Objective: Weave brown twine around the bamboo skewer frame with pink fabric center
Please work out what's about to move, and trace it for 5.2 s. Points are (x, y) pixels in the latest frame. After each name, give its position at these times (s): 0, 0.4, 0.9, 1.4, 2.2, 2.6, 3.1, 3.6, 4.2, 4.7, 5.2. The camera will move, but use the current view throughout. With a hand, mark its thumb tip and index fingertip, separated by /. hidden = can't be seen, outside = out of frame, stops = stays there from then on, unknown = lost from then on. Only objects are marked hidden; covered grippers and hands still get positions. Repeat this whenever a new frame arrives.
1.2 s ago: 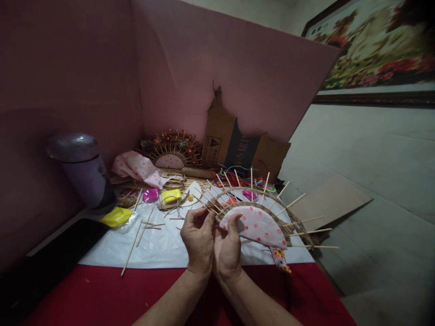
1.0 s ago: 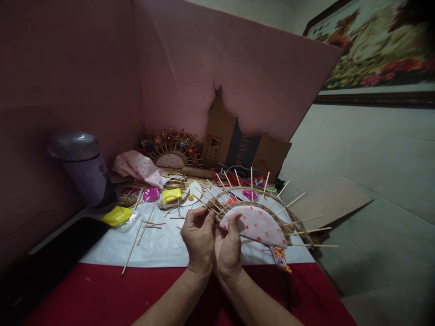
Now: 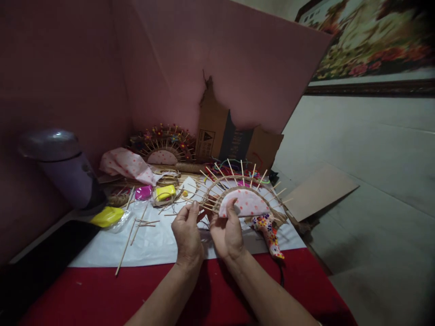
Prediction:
left hand: (199, 202)/(202, 207) (204, 204)/(203, 206) (206, 204)/(204, 201) (201, 203)/(201, 204) (201, 203)/(201, 203) (203, 203)/(202, 203) (205, 204)/(202, 204) (205, 204)/(203, 203) (207, 203)/(206, 205) (204, 204)/(200, 199) (203, 204)/(198, 201)
right hand: (232, 198)/(222, 196) (237, 196)/(225, 201) (229, 201)/(216, 197) (228, 201)/(216, 204) (226, 201)/(217, 207) (229, 200)/(219, 203) (231, 199)/(221, 202) (228, 200)/(223, 208) (232, 198)/(218, 198) (231, 198)/(223, 197) (231, 199)/(221, 196)

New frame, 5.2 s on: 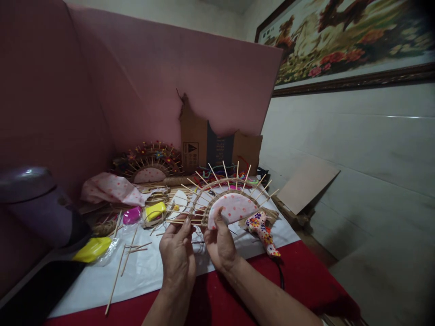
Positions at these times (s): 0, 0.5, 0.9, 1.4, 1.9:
left hand: (192, 218)/(187, 216) (190, 219)/(184, 216) (190, 217)/(185, 210) stops
right hand: (218, 207)/(209, 207) (215, 209)/(208, 207) (218, 207)/(206, 206) (220, 205)/(207, 204) (222, 204)/(200, 209)

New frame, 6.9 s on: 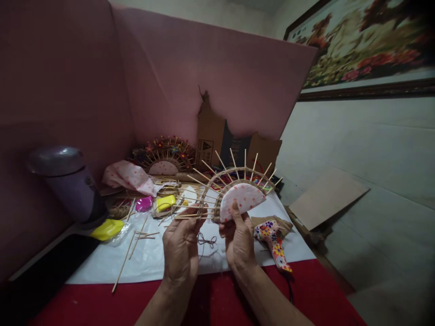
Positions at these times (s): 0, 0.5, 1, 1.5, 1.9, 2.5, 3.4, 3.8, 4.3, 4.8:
bamboo skewer fan frame with pink fabric center: (241, 196) (240, 197) (240, 198) (241, 199) (241, 198) (238, 199) (235, 201) (234, 202) (234, 203) (237, 207)
left hand: (196, 216)/(194, 211) (193, 214)/(191, 213) (194, 215)/(191, 213) (194, 213)/(191, 210) (193, 211)/(192, 209) (190, 209)/(189, 209) (188, 209)/(184, 207) (185, 208)/(182, 206) (186, 208)/(183, 205) (192, 209)/(191, 210)
right hand: (234, 203)/(233, 208) (233, 205)/(231, 210) (231, 206)/(230, 210) (232, 205)/(231, 210) (233, 204)/(231, 210) (229, 207)/(229, 213) (225, 211)/(226, 215) (223, 212)/(225, 216) (224, 212)/(225, 217) (217, 218)/(210, 219)

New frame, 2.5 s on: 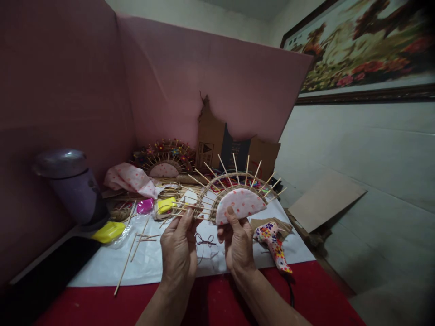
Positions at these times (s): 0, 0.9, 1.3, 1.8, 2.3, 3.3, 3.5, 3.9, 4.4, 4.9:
bamboo skewer fan frame with pink fabric center: (239, 201) (236, 203) (236, 204) (235, 204) (238, 209) (247, 208) (248, 208) (246, 207) (242, 206) (231, 203)
left hand: (192, 211)/(191, 211) (190, 211)/(187, 209) (188, 210)/(184, 208) (189, 210)/(185, 207) (195, 211)/(194, 211) (200, 214)/(201, 213) (201, 215)/(202, 217) (202, 216)/(201, 212) (200, 215)/(200, 214) (193, 214)/(192, 211)
right hand: (230, 209)/(230, 215) (226, 213)/(227, 217) (225, 213)/(227, 218) (225, 213)/(226, 218) (219, 219)/(212, 220) (214, 220)/(211, 219) (214, 221)/(212, 219) (215, 220)/(213, 217) (218, 214)/(214, 214) (265, 215)/(257, 222)

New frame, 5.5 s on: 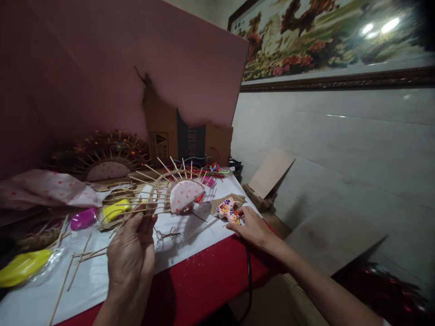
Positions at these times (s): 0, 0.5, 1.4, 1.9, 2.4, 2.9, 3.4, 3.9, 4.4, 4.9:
floral patterned hot glue gun: (230, 212) (236, 204) (190, 218) (182, 215) stops
left hand: (145, 215)/(139, 209) (143, 214)/(139, 209) (146, 216)/(145, 213) stops
right hand: (231, 223)/(237, 216) (235, 211)/(237, 203) (191, 233)/(201, 259) (182, 231)/(192, 251) (181, 230)/(191, 251) (180, 230)/(191, 251) (179, 229)/(191, 253) (180, 230)/(191, 253) (179, 229)/(189, 253) (182, 227)/(177, 238)

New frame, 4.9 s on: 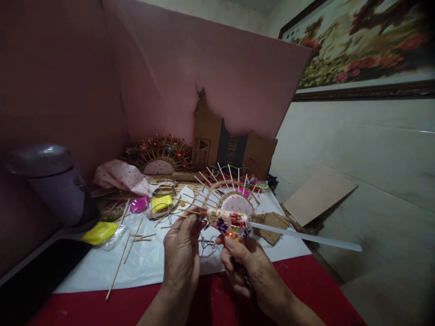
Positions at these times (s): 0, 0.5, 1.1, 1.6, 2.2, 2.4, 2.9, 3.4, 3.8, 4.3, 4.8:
floral patterned hot glue gun: (230, 224) (230, 224) (231, 221) (233, 217) (234, 218) (234, 218) (233, 220) (233, 220) (237, 221) (284, 217) (270, 229)
left hand: (197, 215)/(196, 213) (198, 215)/(198, 212) (197, 214)/(198, 210) (197, 214)/(198, 211) (197, 214)/(198, 212) (197, 215)/(198, 212) (197, 215)/(197, 213) (198, 215)/(198, 212) (197, 214)/(197, 211) (192, 213)/(191, 210) (186, 211)/(184, 206)
right hand: (228, 236)/(219, 246) (227, 237)/(221, 254) (234, 230)/(224, 239) (235, 227)/(227, 238) (234, 228)/(229, 240) (235, 227)/(229, 240) (234, 232)/(228, 243) (234, 231)/(228, 243) (237, 232)/(228, 242) (276, 231)/(276, 242) (275, 236)/(273, 224)

